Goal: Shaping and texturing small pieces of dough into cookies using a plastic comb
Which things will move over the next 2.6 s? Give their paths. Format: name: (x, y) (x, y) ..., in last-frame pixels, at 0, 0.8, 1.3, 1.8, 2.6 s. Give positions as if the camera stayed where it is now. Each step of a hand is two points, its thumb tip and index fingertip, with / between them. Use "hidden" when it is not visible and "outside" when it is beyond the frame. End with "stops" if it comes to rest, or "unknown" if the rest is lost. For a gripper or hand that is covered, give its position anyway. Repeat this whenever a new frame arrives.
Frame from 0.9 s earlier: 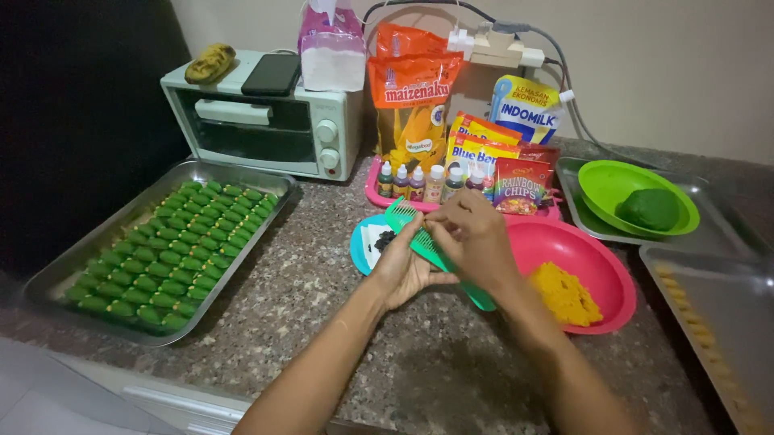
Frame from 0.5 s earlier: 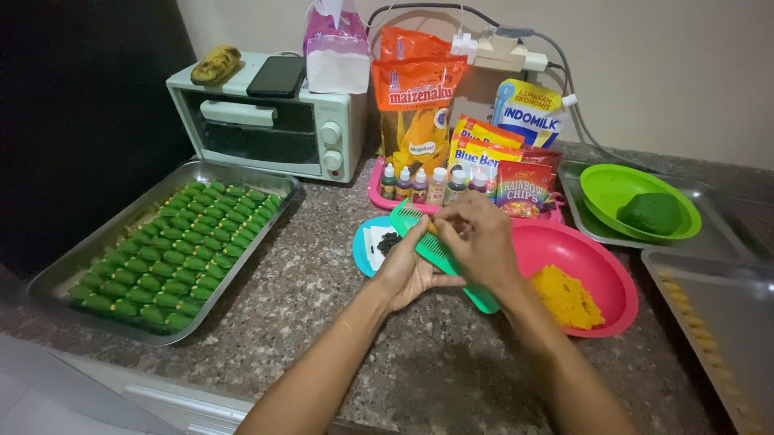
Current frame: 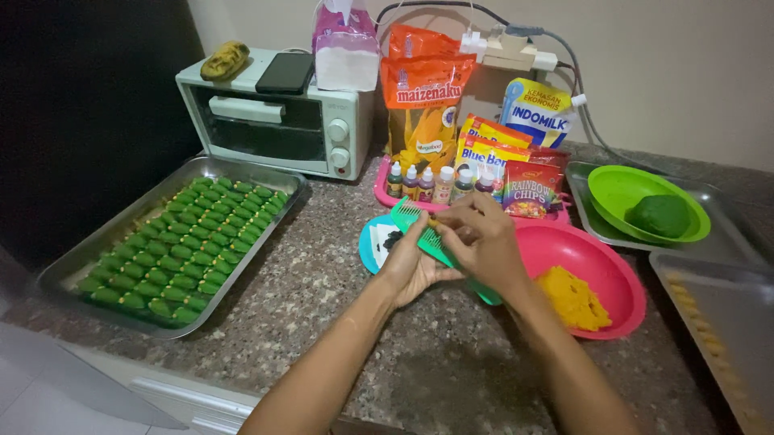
green plastic comb: (440, 250) (369, 209) (380, 213) (388, 213) (434, 242)
small yellow dough piece: (433, 222) (349, 196) (363, 197) (372, 196) (429, 219)
left hand: (425, 203)/(452, 221) (334, 195)/(365, 185) (343, 196)/(377, 187) (352, 194)/(387, 185) (419, 209)/(452, 215)
right hand: (437, 227)/(436, 220) (444, 227)/(443, 219) (421, 255)/(421, 252) (417, 255)/(419, 258) (436, 228)/(437, 222)

